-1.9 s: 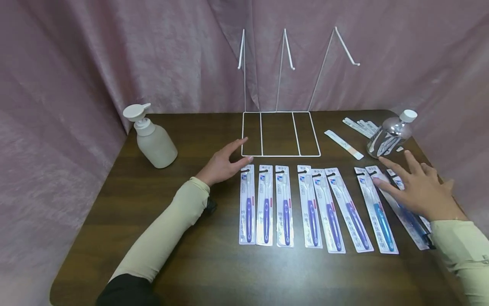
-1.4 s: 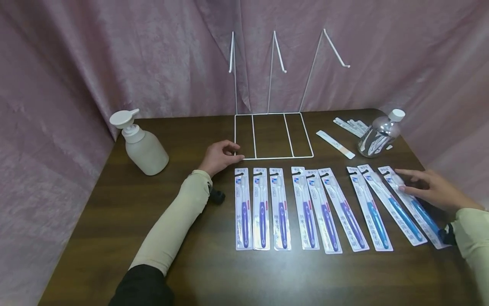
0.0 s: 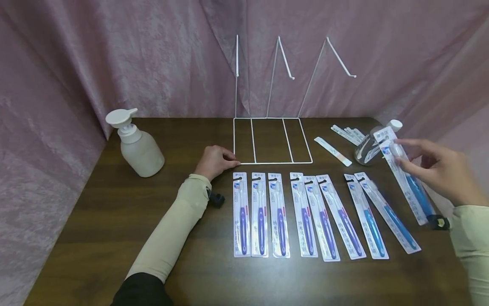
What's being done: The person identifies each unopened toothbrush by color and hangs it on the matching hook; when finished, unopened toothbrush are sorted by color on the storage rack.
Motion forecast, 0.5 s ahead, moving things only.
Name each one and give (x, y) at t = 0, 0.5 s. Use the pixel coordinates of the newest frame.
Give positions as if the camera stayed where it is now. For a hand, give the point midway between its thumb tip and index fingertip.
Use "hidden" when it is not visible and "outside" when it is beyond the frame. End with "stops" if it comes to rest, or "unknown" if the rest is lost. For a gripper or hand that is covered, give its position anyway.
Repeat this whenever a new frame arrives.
blue toothbrush in blister pack: (405, 177) (358, 122)
right hand: (391, 154) (364, 100)

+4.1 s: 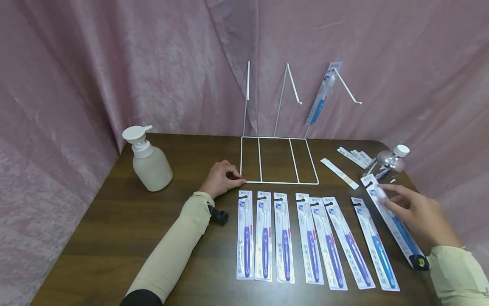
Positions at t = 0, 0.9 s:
blue toothbrush in blister pack: (393, 221) (352, 143)
right hand: (375, 193) (357, 120)

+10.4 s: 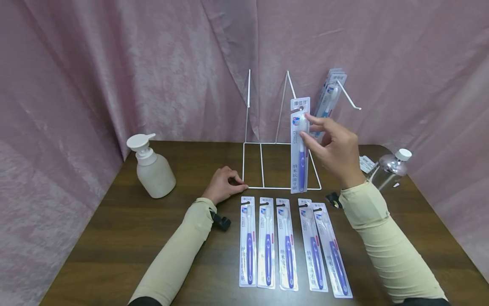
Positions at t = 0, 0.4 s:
purple toothbrush in blister pack: (300, 145) (291, 134)
right hand: (302, 126) (293, 117)

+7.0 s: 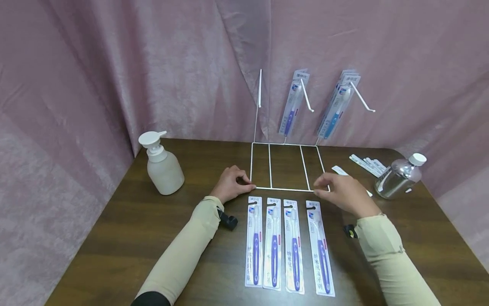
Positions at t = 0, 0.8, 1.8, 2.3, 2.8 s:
purple toothbrush in blister pack: (320, 248) (321, 248) (315, 167) (306, 149) (297, 131)
right hand: (312, 188) (314, 217) (318, 148) (310, 127) (303, 111)

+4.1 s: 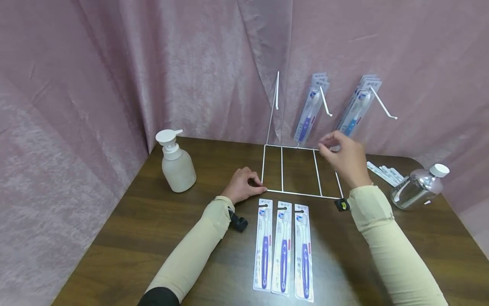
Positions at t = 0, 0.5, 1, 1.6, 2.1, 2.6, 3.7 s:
purple toothbrush in blister pack: (303, 252) (303, 252) (303, 252) (305, 240) (322, 175) (324, 154) (311, 116)
right hand: (317, 144) (305, 216) (301, 220) (304, 209) (327, 153) (330, 131) (317, 106)

